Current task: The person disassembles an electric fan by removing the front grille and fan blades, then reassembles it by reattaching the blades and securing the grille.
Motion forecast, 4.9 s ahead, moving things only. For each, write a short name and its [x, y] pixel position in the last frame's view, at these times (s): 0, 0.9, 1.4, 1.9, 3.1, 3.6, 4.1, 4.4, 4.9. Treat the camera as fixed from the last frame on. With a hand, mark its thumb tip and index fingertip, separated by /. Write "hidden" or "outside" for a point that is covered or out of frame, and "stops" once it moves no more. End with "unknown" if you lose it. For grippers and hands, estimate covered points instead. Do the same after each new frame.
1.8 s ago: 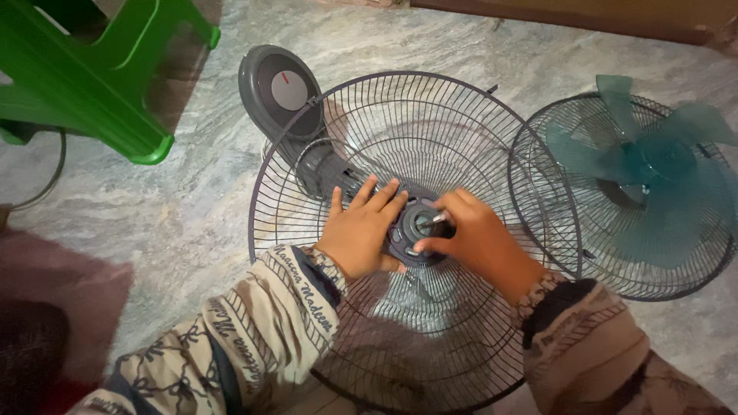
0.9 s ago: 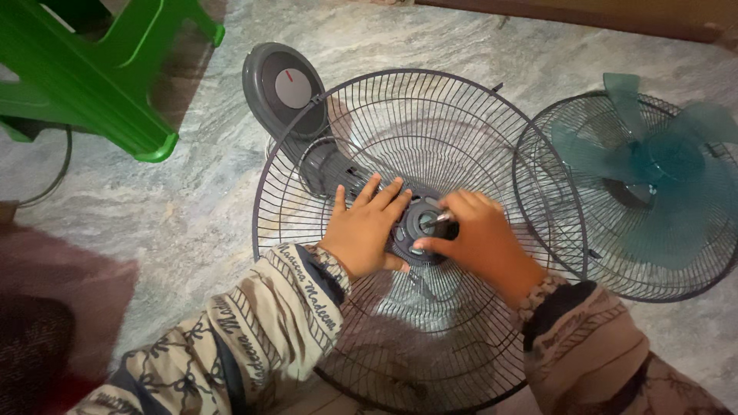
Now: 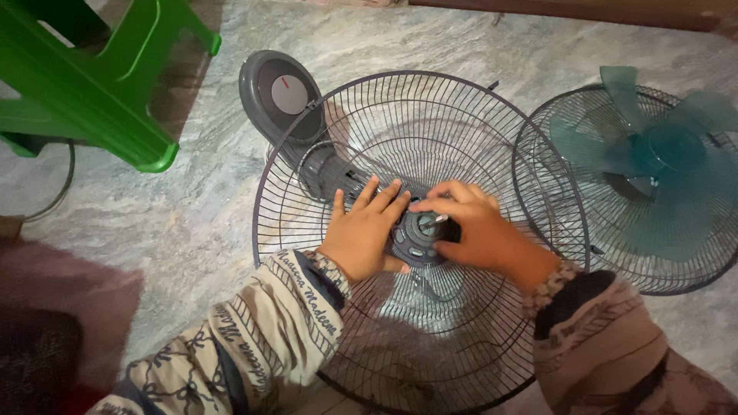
right hand: [439, 253]/[414, 213] [431, 252]/[431, 210] [426, 249]/[426, 209] [417, 258]/[437, 215] [429, 262]/[419, 204] [414, 258]/[427, 210] [429, 256]/[422, 212] [435, 263]/[417, 206] [436, 259]/[419, 211]

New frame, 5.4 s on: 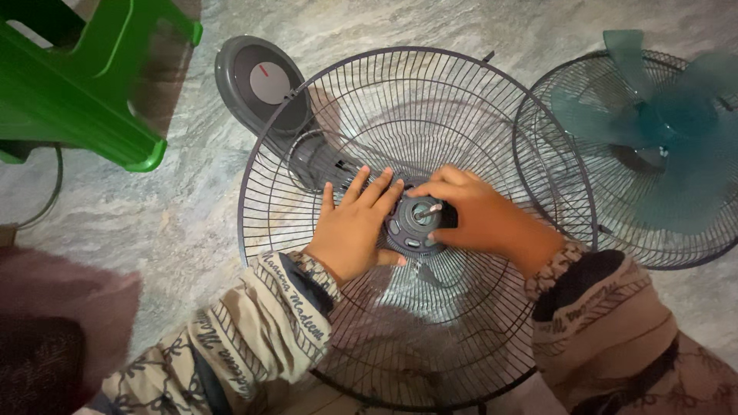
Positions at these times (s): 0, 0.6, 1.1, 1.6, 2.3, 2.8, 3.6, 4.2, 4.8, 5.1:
gray plastic lock nut: [421, 214] [424, 213] [421, 216] [421, 215] [425, 215] [423, 217] [419, 221] [419, 224] stops
right hand: [433, 244]/[412, 197] [424, 243]/[423, 198] [422, 245]/[417, 201] [424, 246]/[418, 197] [420, 244]/[425, 201] [425, 248]/[421, 201] [420, 251]/[430, 200] [403, 242]/[434, 211] [426, 252]/[429, 206] [425, 256]/[431, 208]

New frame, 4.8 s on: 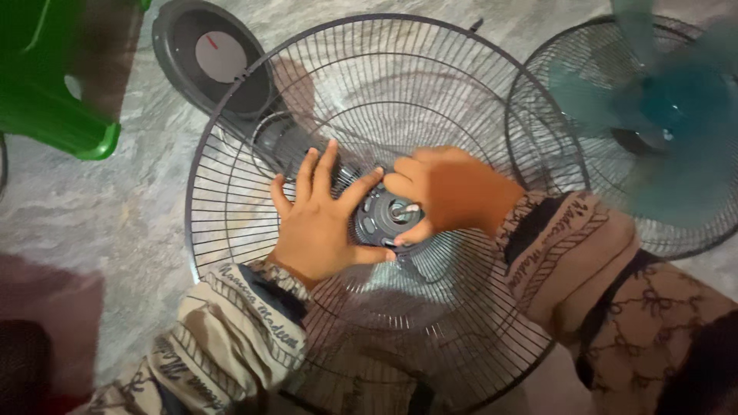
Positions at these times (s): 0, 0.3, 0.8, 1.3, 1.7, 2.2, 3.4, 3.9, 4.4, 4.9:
gray plastic lock nut: [398, 213] [399, 213] [399, 210] [403, 208] [402, 210] [401, 211] [417, 231] stops
left hand: [391, 265]/[379, 173] [391, 265]/[381, 170] [392, 262]/[378, 170] [395, 264]/[382, 167] [392, 263]/[382, 169] [390, 263]/[378, 168] [404, 279]/[395, 192] [440, 294]/[411, 179] [537, 280]/[533, 148] [685, 243]/outside
right hand: [405, 243]/[406, 193] [405, 247]/[410, 193] [383, 234]/[417, 202] [406, 247]/[409, 181] [399, 245]/[419, 194] [393, 243]/[422, 198] [427, 281]/[432, 220] [448, 291]/[460, 226] [549, 281]/[575, 212] [704, 245]/outside

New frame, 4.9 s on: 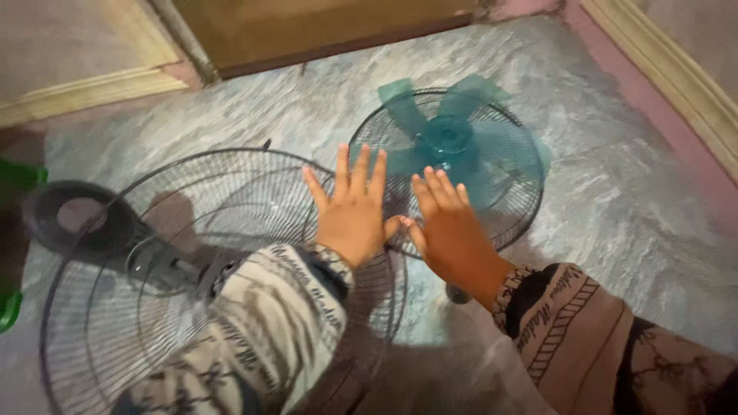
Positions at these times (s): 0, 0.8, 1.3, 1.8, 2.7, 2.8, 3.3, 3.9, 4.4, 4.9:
translucent teal fan blade: [447, 139] [447, 139] [448, 138] [453, 130] [427, 105] [418, 103] [357, 99] [292, 139] [253, 157] [211, 203]
left hand: [401, 224]/[380, 153] [450, 196]/[434, 191] [453, 186]/[445, 200] [453, 185]/[445, 199] [422, 171]/[414, 185] [411, 172]/[402, 185] [344, 183]/[336, 202] [265, 232]/[257, 249] [212, 271]/[204, 293] [147, 332]/[136, 357]
right hand: [407, 221]/[419, 177] [485, 183]/[498, 177] [482, 186]/[488, 194] [487, 182]/[491, 192] [470, 161]/[472, 167] [463, 158]/[468, 163] [439, 125]/[447, 135] [391, 141]/[396, 123] [343, 142]/[347, 142] [279, 183]/[304, 189]

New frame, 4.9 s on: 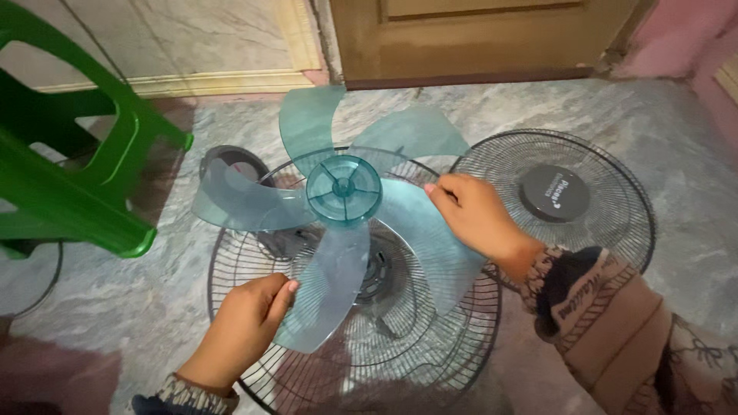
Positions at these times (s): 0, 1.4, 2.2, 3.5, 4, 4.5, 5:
translucent teal fan blade: [344, 191] [370, 247] [372, 250] [371, 254] stops
left hand: [296, 286]/[280, 304] [310, 333]/[296, 344] [312, 335]/[296, 350] [298, 320]/[291, 327] [297, 319]/[291, 320] [298, 321]/[293, 323] [306, 323]/[310, 293]
right hand: [427, 188]/[442, 198] [437, 258]/[443, 259] [438, 260]/[443, 262] [432, 274]/[441, 282] [430, 278]/[439, 285] [430, 277]/[439, 286] [429, 257]/[432, 225]

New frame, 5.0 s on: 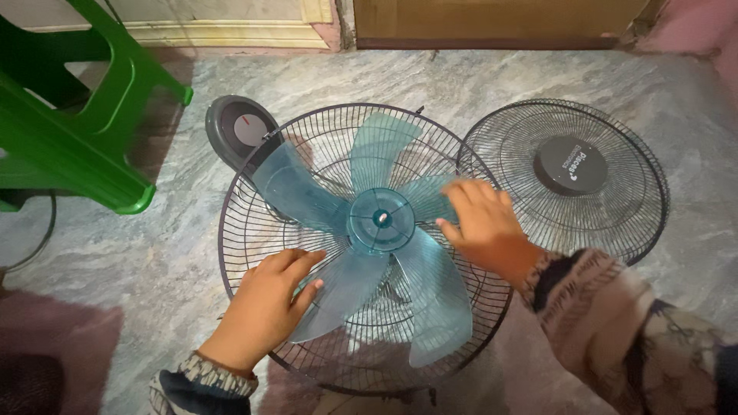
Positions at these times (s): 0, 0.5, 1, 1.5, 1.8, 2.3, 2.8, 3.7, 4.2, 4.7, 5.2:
left hand: [320, 285]/[323, 255] [303, 268]/[308, 237] [281, 257]/[265, 222] [285, 257]/[263, 216] [282, 254]/[258, 215] [284, 256]/[261, 218] [295, 262]/[277, 224] [321, 264]/[308, 225] [387, 261]/[378, 212] [472, 265]/[462, 204] [554, 284]/[556, 222]
right hand: [444, 226]/[448, 193] [450, 202]/[457, 183] [440, 217]/[438, 191] [434, 233]/[431, 200] [438, 231]/[434, 195] [434, 245]/[430, 209] [432, 245]/[426, 207] [429, 255]/[429, 210] [458, 254]/[462, 207] [512, 267]/[521, 217] [556, 284]/[564, 241]

